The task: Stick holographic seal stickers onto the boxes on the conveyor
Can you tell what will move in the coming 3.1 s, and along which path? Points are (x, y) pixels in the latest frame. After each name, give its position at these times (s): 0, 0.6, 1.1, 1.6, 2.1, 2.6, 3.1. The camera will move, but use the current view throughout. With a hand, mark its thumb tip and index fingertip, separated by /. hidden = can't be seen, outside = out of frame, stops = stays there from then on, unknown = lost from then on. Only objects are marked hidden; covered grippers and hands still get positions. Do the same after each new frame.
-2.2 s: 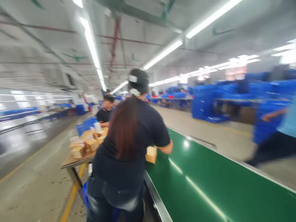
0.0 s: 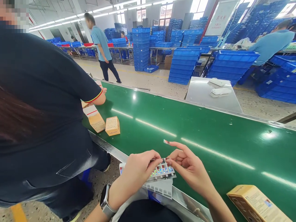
holographic sticker sheet: (157, 172) (152, 177) (124, 178) (125, 183) (153, 182) (162, 186) (172, 193)
tan printed box: (113, 126) (113, 126) (113, 126) (134, 149) (151, 147) (161, 150) (170, 156)
left hand: (161, 159)/(161, 164) (154, 171)/(152, 175) (127, 172)/(125, 177) (130, 180)/(126, 183) (152, 181)/(150, 182) (163, 185)/(160, 187) (173, 192)/(170, 193)
right hand: (168, 159)/(167, 144) (163, 165)/(160, 150) (124, 145)/(136, 127) (155, 150)/(153, 129) (164, 146)/(163, 140) (169, 145)/(170, 151) (178, 151)/(181, 151)

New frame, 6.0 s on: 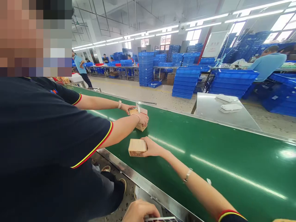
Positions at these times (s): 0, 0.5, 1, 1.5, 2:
holographic sticker sheet: (161, 220) (175, 220) (197, 214) (209, 220) outside
tan printed box: (137, 147) (183, 172) (202, 175) (213, 180) (223, 185)
left hand: outside (176, 215)/(175, 221) (201, 204)/(199, 212) (207, 215)/(203, 217) outside
right hand: (142, 155)/(140, 140) (190, 197)/(191, 174) (216, 204)/(211, 200) (225, 177)/(221, 182) (233, 184)/(232, 189)

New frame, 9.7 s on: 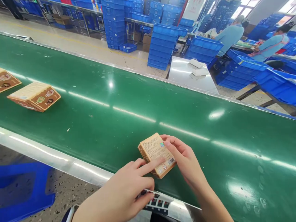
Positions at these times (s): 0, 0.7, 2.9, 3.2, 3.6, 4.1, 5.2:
holographic sticker sheet: (158, 202) (180, 210) (104, 171) (139, 193) (149, 198) (164, 206) (104, 160)
tan printed box: (157, 154) (178, 162) hidden (228, 192) (228, 192) (228, 192) hidden
tan printed box: (35, 97) (35, 97) (107, 131) (129, 145) (137, 151) (147, 156) (244, 212)
left hand: (151, 195)/(148, 204) (173, 200)/(169, 208) (100, 163)/(98, 166) (127, 193)/(128, 199) (138, 193)/(136, 199) (154, 200)/(150, 204) (94, 147)/(92, 151)
right hand: (165, 141)/(162, 146) (181, 148)/(182, 151) (163, 151)/(159, 137) (145, 135)/(142, 137) (138, 138)/(140, 144) (151, 138)/(156, 135) (172, 178)/(167, 176)

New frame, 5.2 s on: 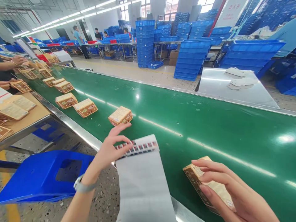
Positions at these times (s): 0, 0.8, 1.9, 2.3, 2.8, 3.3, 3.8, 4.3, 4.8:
holographic sticker sheet: (139, 155) (147, 181) (167, 192) (181, 198) (170, 190) (146, 163) (140, 166) (146, 183) (157, 195)
tan printed box: (120, 116) (139, 138) (158, 147) (170, 152) (213, 190) stops
tan printed box: (86, 108) (86, 108) (86, 108) (86, 108) (86, 108) (86, 108) (123, 134) (124, 144) (138, 149)
left hand: (133, 143)/(131, 147) (141, 172)/(141, 177) (162, 182)/(162, 186) (171, 189)/(170, 192) (169, 184)/(165, 189) (136, 153)/(135, 158) (132, 157)/(131, 163) (139, 172)/(137, 178) (149, 182)/(147, 187)
right hand: (203, 186)/(198, 181) (170, 153)/(168, 149) (164, 137)/(166, 141) (180, 134)/(185, 131) (180, 178)/(172, 176) (187, 171)/(185, 172) (170, 141)/(168, 138) (136, 131)/(139, 133) (146, 135)/(149, 139)

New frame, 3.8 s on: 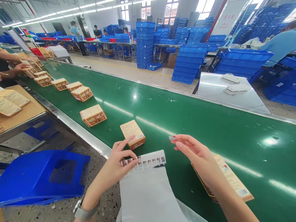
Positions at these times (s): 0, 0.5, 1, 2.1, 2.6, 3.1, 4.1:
holographic sticker sheet: (144, 166) (150, 184) (162, 195) (168, 193) (136, 163) (152, 191) (169, 219)
tan printed box: (133, 134) (133, 143) (146, 149) (174, 157) stops
tan printed box: (93, 115) (93, 115) (93, 115) (93, 115) (93, 115) (133, 150) (152, 164)
left hand: (136, 158)/(135, 163) (144, 173)/(142, 178) (154, 183)/(152, 188) (163, 182)/(160, 188) (126, 153)/(125, 159) (140, 182)/(138, 188) (160, 209)/(157, 212)
right hand: (176, 141)/(172, 139) (141, 131)/(142, 134) (151, 135)/(153, 140) (174, 179)/(167, 176) (176, 162)/(173, 164) (149, 140)/(150, 144) (161, 148)/(169, 146)

